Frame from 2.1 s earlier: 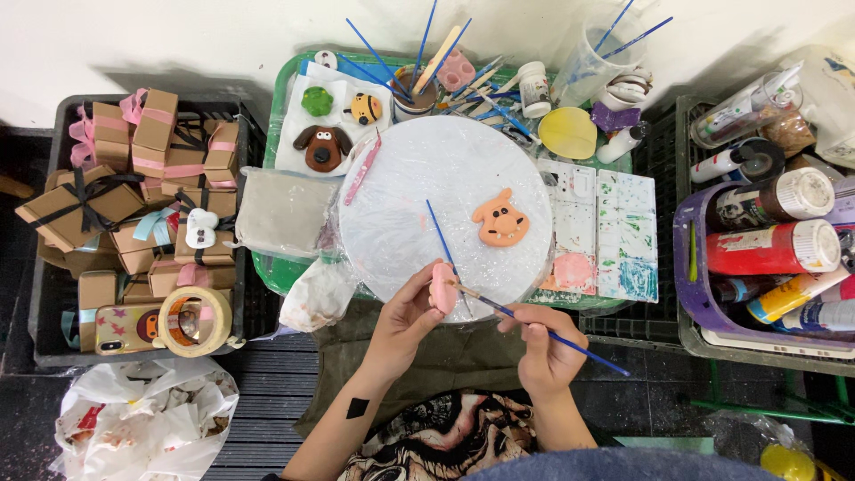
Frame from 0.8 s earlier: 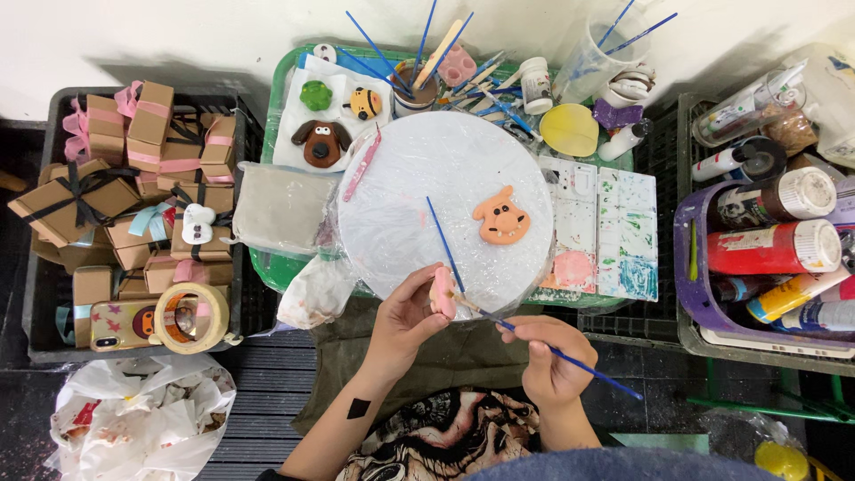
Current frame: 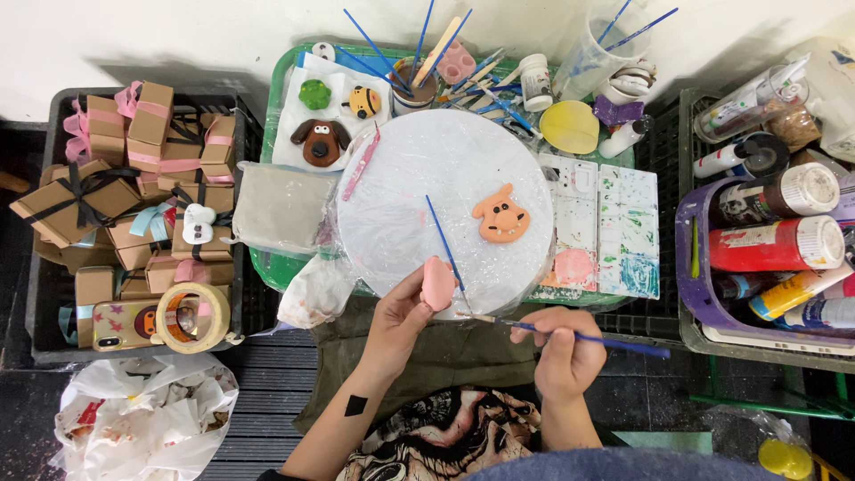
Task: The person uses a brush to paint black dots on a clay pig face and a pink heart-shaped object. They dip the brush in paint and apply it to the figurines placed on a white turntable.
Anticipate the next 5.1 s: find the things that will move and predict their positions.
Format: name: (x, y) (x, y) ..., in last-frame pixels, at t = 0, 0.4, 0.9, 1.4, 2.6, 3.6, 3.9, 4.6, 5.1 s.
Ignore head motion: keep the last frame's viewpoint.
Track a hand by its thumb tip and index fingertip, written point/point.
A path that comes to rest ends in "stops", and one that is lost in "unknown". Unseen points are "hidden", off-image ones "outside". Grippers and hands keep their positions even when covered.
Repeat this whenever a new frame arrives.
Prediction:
pink heart-shaped clay piece: (437, 283) (436, 292) (437, 291) (434, 289) (434, 284) (413, 284) (414, 280) (418, 280) (427, 281)
long blue paintbrush: (561, 334) (526, 281) (524, 375) (535, 363) (548, 347) (673, 315) (652, 303) (655, 295) (526, 339)
left hand: (433, 307)/(433, 265) (422, 313)/(437, 273) (427, 309)/(436, 273) (427, 309)/(435, 273) (418, 303)/(432, 268) (380, 280)/(426, 268) (382, 279)/(427, 268) (389, 280)/(428, 270) (405, 287)/(428, 264)
right hand: (562, 329)/(543, 325) (537, 271)/(518, 279) (509, 363)/(503, 343) (524, 357)/(513, 342) (542, 338)/(515, 328) (682, 308)/(674, 304) (646, 294)/(638, 293) (660, 285)/(651, 285) (529, 339)/(517, 330)

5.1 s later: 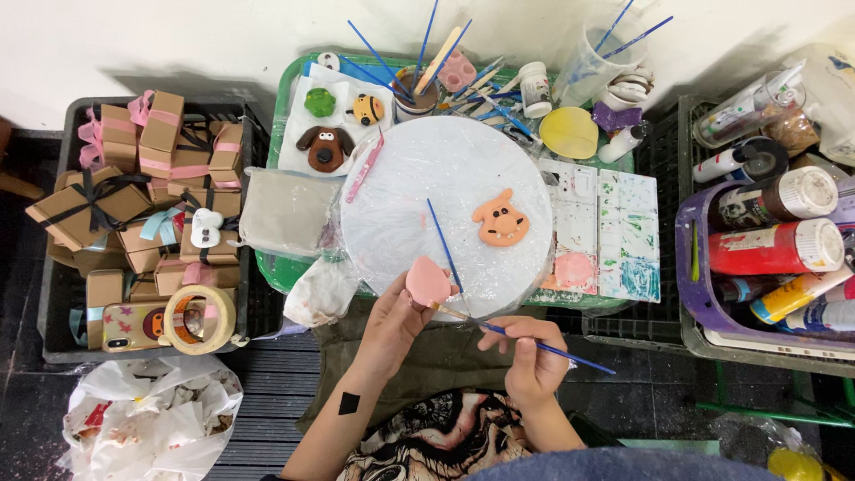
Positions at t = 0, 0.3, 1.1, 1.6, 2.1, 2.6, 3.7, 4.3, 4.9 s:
long blue paintbrush: (525, 339) (517, 331) (533, 332) (529, 335) (519, 338) (636, 322) (650, 299) (532, 326) (527, 328)
left hand: (406, 287)/(429, 266) (408, 289)/(431, 264) (413, 292)/(430, 266) (419, 297)/(430, 267) (414, 294)/(431, 265) (387, 281)/(420, 265) stops
right hand: (528, 339)/(517, 330) (519, 329)/(508, 322) (532, 328)/(521, 324) (527, 330)/(516, 325) (518, 337)/(507, 331) (640, 313)/(626, 308) (647, 287)/(637, 286) (526, 319)/(516, 317) (512, 323)/(503, 318)

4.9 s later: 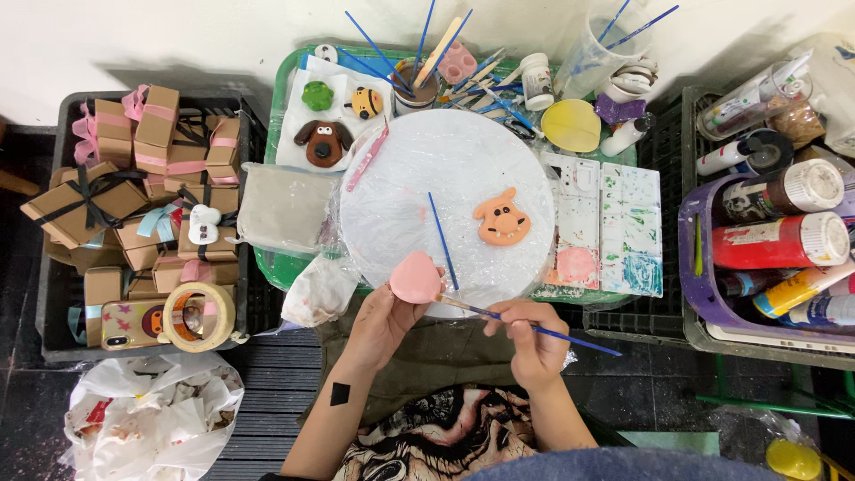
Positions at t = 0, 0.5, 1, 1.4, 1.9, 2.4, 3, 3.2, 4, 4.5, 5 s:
long blue paintbrush: (529, 326) (533, 327) (513, 321) (514, 317) (541, 300) (540, 323) (540, 319) (524, 311) (542, 302) (514, 346) (515, 349)
right hand: (514, 321)/(505, 315) (517, 321)/(509, 316) (499, 314)/(490, 311) (503, 311)/(494, 307) (531, 294)/(521, 291) (522, 310)/(512, 308) (528, 312)/(518, 310) (519, 308)/(507, 307) (534, 301)/(522, 298) (497, 335)/(493, 331) (501, 337)/(498, 334)

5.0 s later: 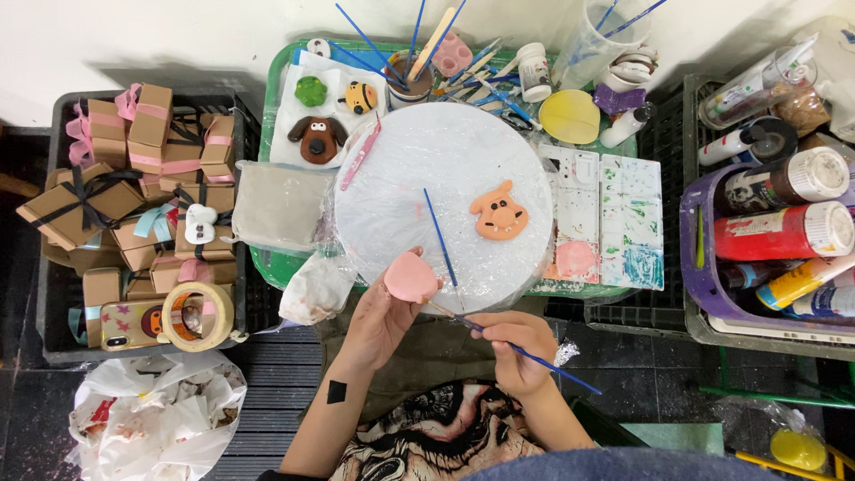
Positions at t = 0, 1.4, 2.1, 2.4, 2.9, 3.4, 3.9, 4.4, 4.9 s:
pink heart-shaped clay piece: (410, 278) (410, 275) (412, 278) (413, 278) (413, 283) (420, 292) (423, 296) (421, 297) (425, 303)
long blue paintbrush: (512, 346) (527, 318) (520, 319) (536, 313) (549, 304) (513, 329) (529, 303) (526, 300) (525, 290)
left hand: (385, 282)/(414, 255) (385, 281)/(411, 253) (387, 283)/(413, 256) (386, 283)/(411, 257) (382, 290)/(418, 267) (393, 301)/(422, 274) (396, 307)/(424, 276) (396, 309)/(422, 277) (399, 315)/(428, 279)
right hand: (497, 334)/(494, 331) (520, 313)/(517, 309) (511, 314)/(506, 308) (528, 308)/(524, 306) (540, 299)/(535, 296) (500, 318)/(496, 313) (524, 299)/(513, 298) (522, 293)/(510, 294) (518, 284)/(506, 287)

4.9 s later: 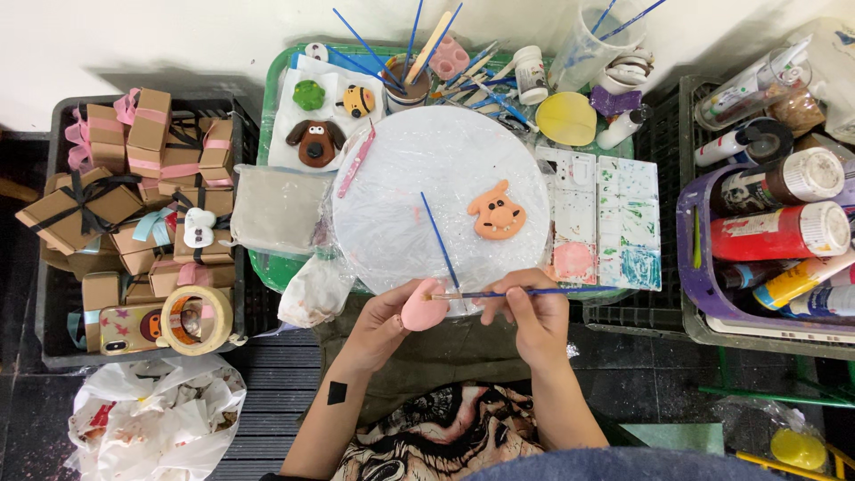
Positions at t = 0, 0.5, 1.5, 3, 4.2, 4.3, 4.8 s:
long blue paintbrush: (524, 293) (524, 285) (534, 275) (525, 280) (536, 303) (542, 302) (527, 303)
left hand: (399, 318)/(427, 282) (402, 321)/(431, 283) (384, 299)/(423, 268) (386, 299)/(429, 279) (393, 305)/(417, 271) (394, 305)/(417, 271) (398, 311)/(418, 272)
right hand: (517, 287)/(505, 290) (521, 280)/(508, 284) (539, 268)/(522, 274) (517, 278)/(503, 286) (524, 296)/(516, 299) (533, 295)/(525, 297) (514, 298)/(507, 299)

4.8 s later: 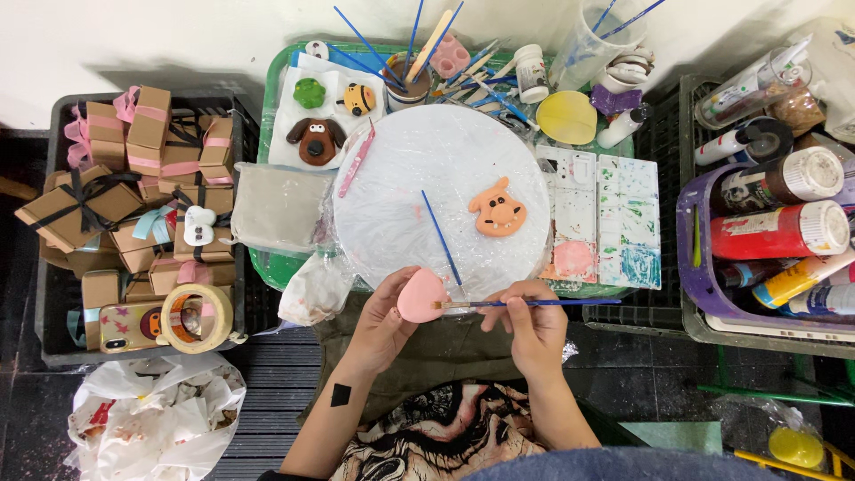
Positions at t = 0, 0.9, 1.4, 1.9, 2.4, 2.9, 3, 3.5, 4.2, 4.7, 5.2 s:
long blue paintbrush: (526, 303) (644, 285) (637, 276) (663, 285) (621, 289) (519, 291) (519, 287) (539, 282) (538, 281) (532, 283) (514, 294)
left hand: (397, 310)/(417, 272) (414, 333)/(426, 280) stops
right hand: (514, 298)/(507, 299) (631, 274)/(633, 275) (628, 268)/(629, 270) (645, 270)/(646, 274) (616, 279)/(603, 286) (521, 283)/(511, 288) (521, 280)/(510, 286) (540, 274)/(529, 279) (536, 275)/(526, 280) (527, 276)/(518, 279) (510, 290)/(503, 295)

